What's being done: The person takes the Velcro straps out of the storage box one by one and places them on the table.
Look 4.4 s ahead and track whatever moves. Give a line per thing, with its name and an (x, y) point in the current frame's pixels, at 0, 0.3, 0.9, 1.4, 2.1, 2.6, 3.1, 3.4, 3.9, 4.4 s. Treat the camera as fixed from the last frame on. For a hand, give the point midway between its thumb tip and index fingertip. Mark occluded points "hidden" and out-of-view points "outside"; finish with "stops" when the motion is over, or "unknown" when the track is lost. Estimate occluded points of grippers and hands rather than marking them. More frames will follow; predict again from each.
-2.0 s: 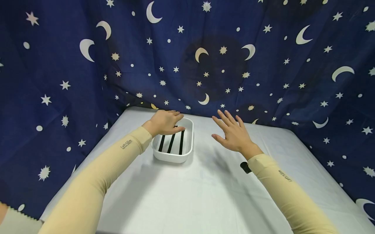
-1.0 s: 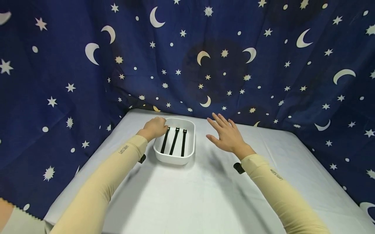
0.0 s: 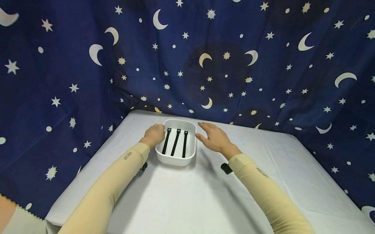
right hand: (203, 128) (198, 129) (188, 130) (183, 134) (177, 138) (174, 141) (172, 146) (172, 147) stops

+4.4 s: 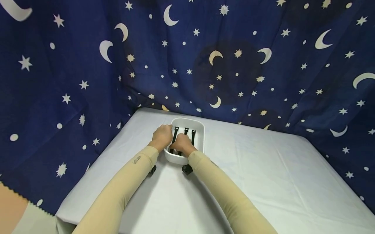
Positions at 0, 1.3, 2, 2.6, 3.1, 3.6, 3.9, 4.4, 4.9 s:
black Velcro strap: (174, 140) (175, 139) (177, 137) (180, 135) (189, 132) (199, 131) (201, 130) (206, 132) (211, 134)
right hand: (178, 148) (180, 147) (182, 144) (186, 140) (194, 137) (204, 136) (206, 135) (212, 136) (216, 139)

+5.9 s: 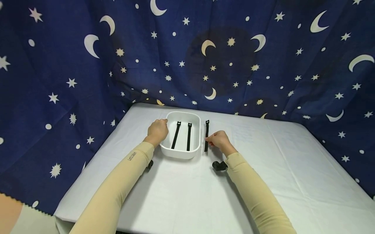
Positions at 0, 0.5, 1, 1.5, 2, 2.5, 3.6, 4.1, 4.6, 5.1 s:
right hand: (213, 141) (212, 143) (213, 145) (213, 145) (214, 142) (211, 136) (200, 129) (195, 129) (189, 132) (185, 135)

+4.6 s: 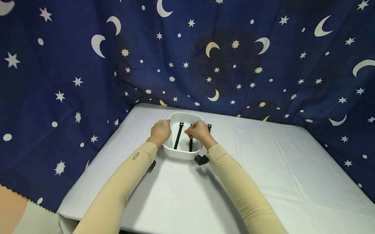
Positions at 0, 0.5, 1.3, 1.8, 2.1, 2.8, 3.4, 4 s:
right hand: (192, 133) (188, 136) (185, 142) (183, 142) (182, 143) (185, 142) stops

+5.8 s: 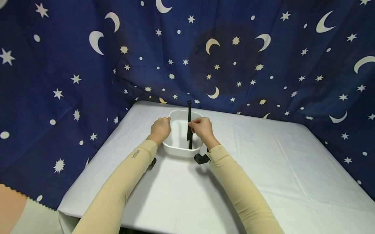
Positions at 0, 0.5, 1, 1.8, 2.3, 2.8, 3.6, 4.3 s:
black Velcro strap: (189, 121) (198, 120) (209, 120) (218, 130) (217, 136) stops
right hand: (195, 124) (204, 124) (215, 124) (224, 134) (224, 140) (225, 140) stops

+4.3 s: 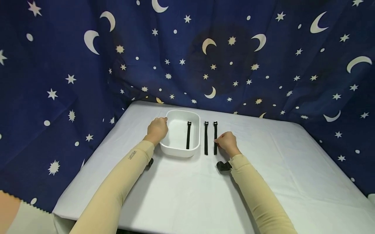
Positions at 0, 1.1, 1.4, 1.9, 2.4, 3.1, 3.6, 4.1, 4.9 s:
black Velcro strap: (216, 138) (208, 136) stops
right hand: (223, 142) (222, 135) (217, 131) (207, 124) (199, 125) (190, 134) (190, 139) (191, 137) (188, 139)

